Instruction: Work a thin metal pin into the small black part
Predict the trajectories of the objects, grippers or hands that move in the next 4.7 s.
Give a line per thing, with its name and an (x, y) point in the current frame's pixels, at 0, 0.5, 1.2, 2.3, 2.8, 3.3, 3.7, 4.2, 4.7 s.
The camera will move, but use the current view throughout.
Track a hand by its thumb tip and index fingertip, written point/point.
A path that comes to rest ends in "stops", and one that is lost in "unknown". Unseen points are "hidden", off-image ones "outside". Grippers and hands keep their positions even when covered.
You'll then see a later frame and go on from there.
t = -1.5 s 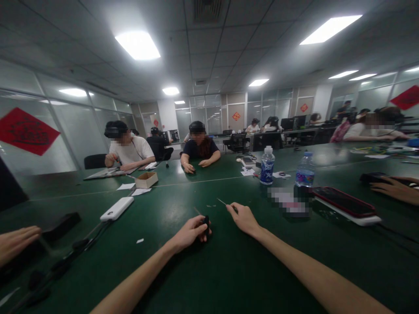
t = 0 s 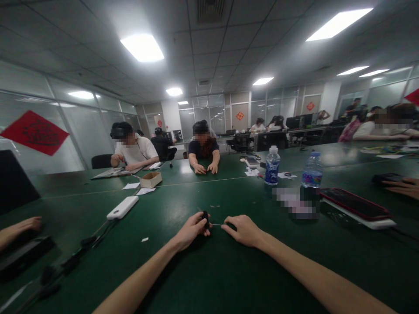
thin metal pin tool with black handle: (226, 225) (225, 223) (231, 218) (225, 224) stops
right hand: (223, 226)/(224, 227) (222, 225)/(224, 226) (227, 218)/(229, 221) (222, 226)/(224, 227) stops

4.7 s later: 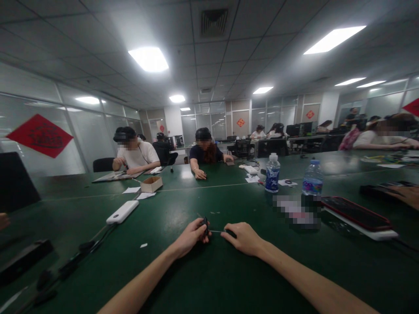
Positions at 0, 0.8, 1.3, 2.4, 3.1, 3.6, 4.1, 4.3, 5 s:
small black key fob: (206, 226) (205, 224) (204, 226) (208, 216) (203, 213) (203, 214) (206, 216) (202, 214) (202, 214)
thin metal pin tool with black handle: (226, 231) (226, 232) (224, 234) (226, 229) (223, 218) (220, 223) (229, 208) (219, 226) (221, 224)
left hand: (208, 224)/(210, 224) (206, 223)/(209, 223) (207, 223)/(209, 225) (211, 213)/(212, 220) (203, 210)/(207, 216) (203, 212)/(207, 216) (205, 212)/(208, 219) (203, 211)/(206, 216) (203, 211)/(207, 216)
right hand: (222, 234)/(224, 235) (221, 233)/(223, 236) (221, 235)/(223, 237) (223, 230)/(225, 233) (220, 217)/(220, 223) (218, 222)/(218, 227) (225, 210)/(224, 217) (218, 223)/(219, 228) (218, 222)/(219, 227)

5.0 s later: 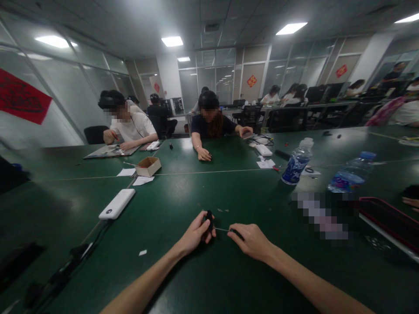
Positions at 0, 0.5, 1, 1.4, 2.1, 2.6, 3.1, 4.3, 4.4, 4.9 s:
small black key fob: (209, 220) (210, 220) (209, 218) (210, 220) (215, 228) (209, 221) stops
thin metal pin tool with black handle: (231, 231) (231, 231) (230, 230) (230, 232) (238, 216) (231, 231) stops
left hand: (210, 218)/(214, 220) (212, 220)/(215, 220) (212, 219)/(214, 219) (213, 221)/(215, 221) (218, 229)/(219, 231) (211, 220)/(214, 221) (213, 221)/(215, 223) (212, 220)/(215, 223) (212, 221)/(215, 223) (215, 224)/(215, 227)
right hand: (229, 232)/(228, 233) (228, 234)/(228, 233) (230, 234)/(226, 231) (230, 235)/(227, 232) (236, 219)/(233, 218) (230, 234)/(227, 233) (230, 235)/(227, 232) (231, 235)/(228, 233) (231, 235)/(228, 233) (233, 227)/(229, 224)

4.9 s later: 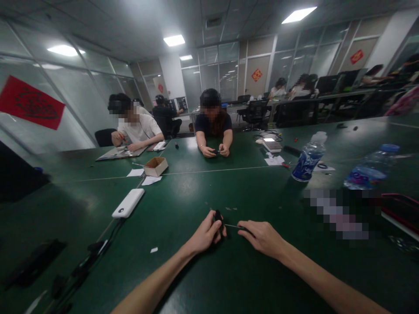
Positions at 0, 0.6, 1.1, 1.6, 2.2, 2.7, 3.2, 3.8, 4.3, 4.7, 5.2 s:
small black key fob: (218, 218) (217, 218) (220, 220) (219, 220) (218, 220) (219, 220) (218, 220) (219, 220) (218, 219) (231, 237) (221, 222)
thin metal pin tool with black handle: (240, 228) (241, 228) (241, 230) (240, 233) (239, 230) (240, 231) (239, 231) (240, 231) (240, 230) (259, 202) (244, 229)
left hand: (224, 223)/(224, 225) (219, 217)/(221, 220) (222, 220)/(224, 222) (221, 220)/(223, 222) (221, 219)/(223, 222) (222, 220)/(224, 223) (221, 219)/(223, 222) (222, 220)/(223, 223) (221, 219)/(221, 224) (232, 236)/(230, 238) (222, 220)/(224, 225)
right hand: (243, 226)/(238, 222) (241, 231)/(237, 229) (239, 233)/(237, 232) (239, 235)/(235, 233) (238, 233)/(235, 231) (239, 235)/(235, 234) (239, 233)/(235, 231) (239, 234)/(236, 232) (238, 233)/(236, 229) (253, 209)/(249, 210) (242, 232)/(240, 229)

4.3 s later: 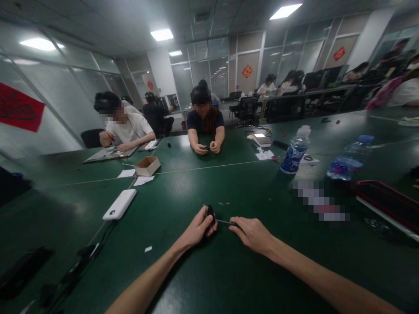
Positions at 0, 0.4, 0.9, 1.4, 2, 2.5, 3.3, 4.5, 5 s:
small black key fob: (210, 215) (223, 231) (214, 217) (214, 217) (213, 217) (212, 215) (209, 217) (206, 217) (206, 216)
thin metal pin tool with black handle: (232, 223) (250, 196) (236, 222) (235, 224) (234, 225) (234, 223) (237, 212) (238, 210) (237, 209)
left hand: (213, 215)/(213, 219) (223, 230)/(222, 232) (214, 215)/(216, 219) (214, 216)/(217, 219) (217, 217)/(218, 220) (217, 217)/(216, 220) (213, 226)/(215, 218) (210, 220)/(212, 218) (209, 218)/(212, 216)
right hand: (230, 227)/(229, 223) (244, 202)/(241, 204) (234, 226)/(232, 223) (233, 227)/(231, 226) (232, 228)/(231, 226) (232, 225)/(231, 223) (235, 214)/(234, 214) (236, 211)/(235, 212) (236, 212)/(236, 211)

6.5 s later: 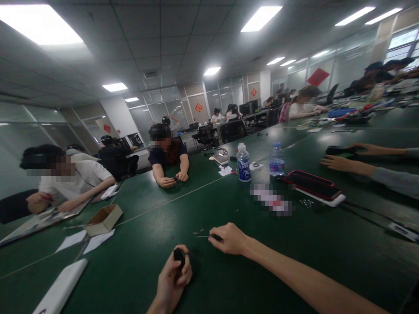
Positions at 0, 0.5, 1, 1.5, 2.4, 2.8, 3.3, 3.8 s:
small black key fob: (179, 256) (180, 257) (178, 257) (177, 256) (181, 248) (186, 250) (188, 251) (189, 252)
thin metal pin tool with black handle: (211, 236) (212, 237) (211, 238) (213, 238) (213, 239) (211, 252) stops
left hand: (183, 257)/(187, 252) (184, 258)/(188, 253) (182, 258)/(187, 253) (182, 258)/(185, 252) (184, 248)/(186, 245) (185, 249)/(188, 247) (187, 252)/(189, 246) (191, 254)/(191, 245)
right hand: (210, 239)/(210, 239) (210, 240)/(210, 239) (210, 241)/(210, 241) (210, 241)/(211, 240) (212, 244)/(211, 243) (209, 256)/(208, 256) (210, 253)/(209, 254) (212, 251)/(212, 252)

